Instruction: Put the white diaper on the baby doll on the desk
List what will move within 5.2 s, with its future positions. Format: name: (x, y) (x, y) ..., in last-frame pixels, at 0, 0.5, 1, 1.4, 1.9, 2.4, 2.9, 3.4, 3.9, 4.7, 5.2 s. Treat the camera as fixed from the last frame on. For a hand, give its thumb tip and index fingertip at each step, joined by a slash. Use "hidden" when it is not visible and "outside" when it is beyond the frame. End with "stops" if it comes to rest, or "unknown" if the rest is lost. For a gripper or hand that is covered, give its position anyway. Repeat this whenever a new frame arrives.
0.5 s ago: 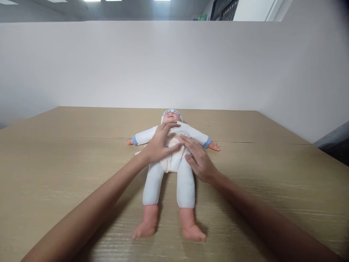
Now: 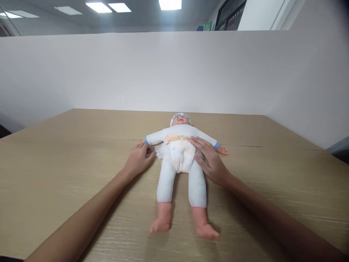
left hand: (155, 152)/(151, 153) (155, 143)/(155, 141) (173, 135)/(173, 132) (169, 136)/(167, 135) (169, 137)/(167, 137) (178, 176)/(173, 176) (181, 168)/(172, 172) (179, 169)/(170, 172) (179, 167)/(171, 163) (178, 168)/(175, 169) (178, 167)/(173, 164)
right hand: (196, 155)/(189, 141) (161, 150)/(166, 156) (168, 144)/(175, 142) (172, 136)/(181, 141) (181, 137)/(180, 134) (195, 184)/(195, 186) (188, 176)/(189, 175) (187, 179)/(189, 177) (189, 172)/(197, 164) (190, 171)/(194, 168) (192, 170)/(196, 166)

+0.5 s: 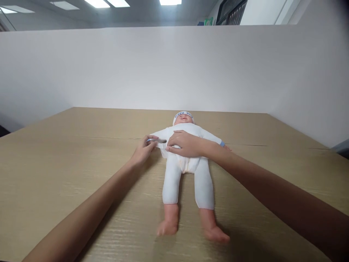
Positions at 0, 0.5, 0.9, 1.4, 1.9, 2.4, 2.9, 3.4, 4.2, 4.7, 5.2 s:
left hand: (158, 142)/(158, 140) (177, 134)/(176, 130) (173, 135)/(170, 134) (172, 136)/(170, 136) (184, 177)/(178, 176) (186, 168)/(177, 172) (184, 169)/(175, 172) (184, 167)/(176, 163) (184, 168)/(180, 169) (184, 167)/(178, 164) (185, 165)/(182, 167)
right hand: (165, 149)/(170, 156) (172, 143)/(180, 141) (176, 135)/(185, 140) (185, 136)/(184, 133) (200, 185)/(201, 187) (193, 176)/(194, 175) (192, 179)/(194, 177) (195, 172)/(203, 164) (195, 172)/(199, 167) (198, 169)/(200, 165) (194, 169)/(198, 173)

